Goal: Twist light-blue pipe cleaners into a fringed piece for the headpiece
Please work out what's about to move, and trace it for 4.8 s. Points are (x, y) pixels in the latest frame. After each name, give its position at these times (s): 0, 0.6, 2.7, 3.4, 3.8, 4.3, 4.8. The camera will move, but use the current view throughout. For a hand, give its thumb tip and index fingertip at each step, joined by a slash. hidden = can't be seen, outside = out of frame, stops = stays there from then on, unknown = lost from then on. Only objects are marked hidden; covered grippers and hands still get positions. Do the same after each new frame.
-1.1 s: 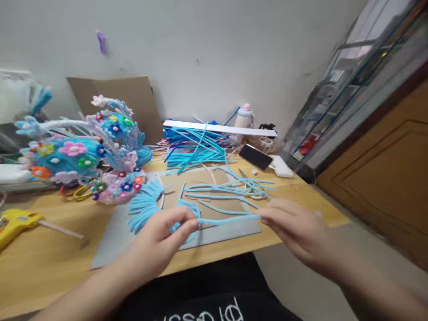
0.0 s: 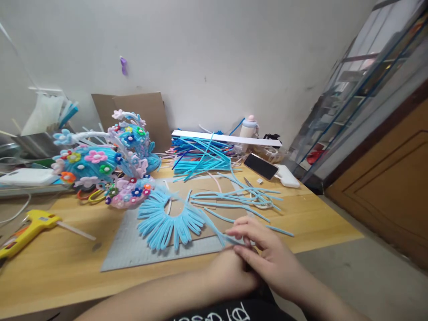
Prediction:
long light-blue pipe cleaner strand: (226, 239) (222, 260) (222, 269) (219, 269) (206, 266) (201, 261) (190, 277)
light-blue pipe cleaner: (264, 226) (264, 226) (264, 226) (264, 226) (226, 211) (219, 199) (207, 213)
right hand: (240, 246)/(228, 237) (254, 266)/(248, 275) unknown

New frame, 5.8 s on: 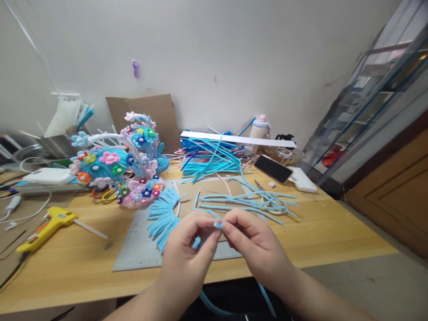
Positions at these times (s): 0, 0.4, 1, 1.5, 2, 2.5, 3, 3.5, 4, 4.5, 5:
long light-blue pipe cleaner strand: (207, 303) (207, 302) (214, 307) (209, 304) (208, 301) (209, 304) (226, 228) (226, 229) (227, 232) (227, 229) (230, 233)
light-blue pipe cleaner: (221, 224) (220, 226) (253, 271) (258, 273) (274, 281) (272, 289) (241, 263) (247, 278) (282, 236) (250, 272) (288, 249)
left hand: (220, 234)/(219, 230) (222, 230)/(218, 230) (216, 249)/(233, 240) (216, 241)/(231, 225) (221, 249)/(230, 238) (220, 261)/(229, 251) (221, 257)/(220, 264) (216, 261)/(220, 265) (215, 263)/(220, 267) (221, 265)/(227, 268) (220, 269)/(224, 273)
right hand: (225, 225)/(225, 238) (225, 229)/(223, 238) (227, 226)/(234, 242) (224, 230)/(229, 237) (225, 243)/(234, 248) (230, 253)/(231, 255) (229, 254)/(234, 265) (231, 261)/(233, 276) (233, 268)/(240, 276) (236, 260)/(238, 267) (238, 276)/(246, 282)

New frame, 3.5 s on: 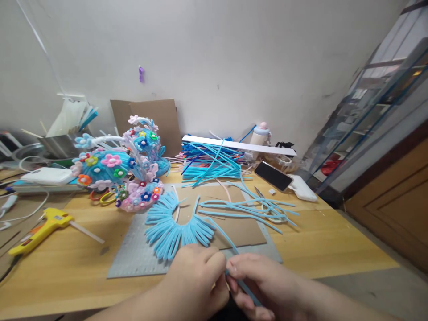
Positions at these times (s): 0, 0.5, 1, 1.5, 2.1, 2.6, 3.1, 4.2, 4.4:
long light-blue pipe cleaner strand: (226, 237) (227, 240) (228, 238) (230, 242) (231, 240) (230, 239) (232, 243) (100, 283) (105, 240)
light-blue pipe cleaner: (247, 291) (284, 247) (251, 285) (289, 261) (252, 274) (236, 274) (233, 265) (226, 226) (215, 242)
left hand: (216, 271)/(220, 276) (215, 274)/(219, 277) (220, 275)/(227, 279) (219, 279)/(223, 284) (230, 265)/(230, 266) (225, 272)/(229, 283) (222, 269)/(214, 281) (148, 212)/(146, 207) (198, 260)/(202, 228)
right hand: (231, 271)/(233, 288) (234, 280)/(241, 288) (236, 270)/(238, 278) (238, 288)/(247, 295) (239, 260)/(245, 273) (239, 275)/(247, 281) (249, 263)/(240, 265) (235, 222)/(231, 224) (207, 246)/(204, 249)

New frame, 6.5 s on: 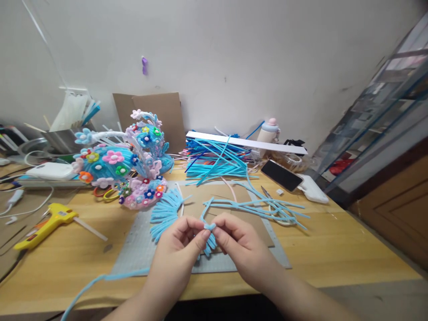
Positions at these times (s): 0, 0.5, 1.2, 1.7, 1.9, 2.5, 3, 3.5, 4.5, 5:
long light-blue pipe cleaner strand: (104, 277) (99, 277) (99, 278) (86, 272) (81, 276) (76, 272) (85, 253) (86, 253) (79, 250) (78, 254)
light-blue pipe cleaner: (213, 227) (212, 230) (212, 232) (247, 297) (247, 299) (259, 295) (258, 303) (259, 303) (254, 310) (256, 314)
left hand: (211, 230)/(205, 231) (210, 234)/(209, 236) (210, 235)/(208, 237) (202, 255)/(221, 239) (202, 252)/(217, 239) (202, 254)/(213, 253) (202, 261)/(211, 258) (207, 261)/(208, 267) (204, 263)/(205, 272) (206, 259)/(209, 264)
right hand: (214, 229)/(211, 240) (214, 229)/(218, 247) (214, 231)/(217, 247) (213, 231)/(219, 247) (213, 233)/(217, 244) (210, 252)/(215, 257) (214, 259)/(217, 255) (218, 261)/(216, 267) (216, 266)/(222, 264) (216, 257)/(217, 270)

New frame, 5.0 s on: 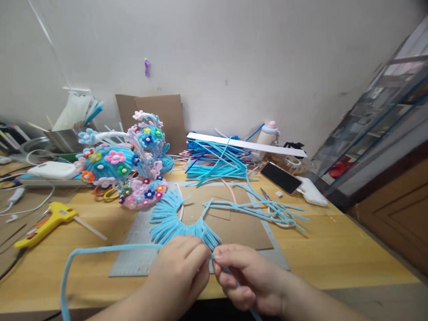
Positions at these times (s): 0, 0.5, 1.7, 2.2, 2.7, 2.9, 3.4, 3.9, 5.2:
long light-blue pipe cleaner strand: (80, 251) (74, 270) (109, 244) (76, 267) (101, 262) (97, 253) (86, 265) (97, 286) (107, 290)
light-blue pipe cleaner: (254, 313) (254, 312) (264, 320) (225, 243) (242, 304) (228, 284) (213, 252) (201, 233) hidden
light-blue pipe cleaner: hidden hidden hidden hidden hidden hidden (246, 188) (213, 225) (212, 235)
left hand: (206, 259)/(209, 264) (205, 267)/(209, 271) (208, 273)/(208, 288) (161, 231)/(157, 231) unknown
right hand: (215, 257)/(216, 269) (219, 261)/(222, 268) (221, 285)/(230, 287) (238, 251)/(228, 250) (195, 249)/(185, 246) (230, 203)/(223, 201) (248, 191)/(243, 190) (224, 222)/(215, 224) (211, 241)/(214, 259)

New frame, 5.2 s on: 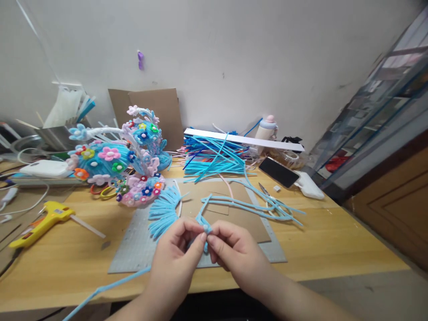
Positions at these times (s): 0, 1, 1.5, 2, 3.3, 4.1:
long light-blue pipe cleaner strand: (102, 289) (89, 279) (81, 283) (78, 280) (87, 298) (82, 290)
light-blue pipe cleaner: (209, 230) (248, 290) (257, 290) (263, 301) hidden (210, 265)
left hand: (208, 234)/(203, 236) (204, 251)/(216, 242) (201, 252)/(221, 241) (201, 260)/(206, 262) (202, 275)/(207, 278) (201, 269)/(209, 269)
right hand: (208, 236)/(212, 254) (213, 230)/(219, 246) (211, 249)/(214, 253) (211, 258)/(215, 263) (219, 286)/(225, 292) (217, 271)/(221, 274)

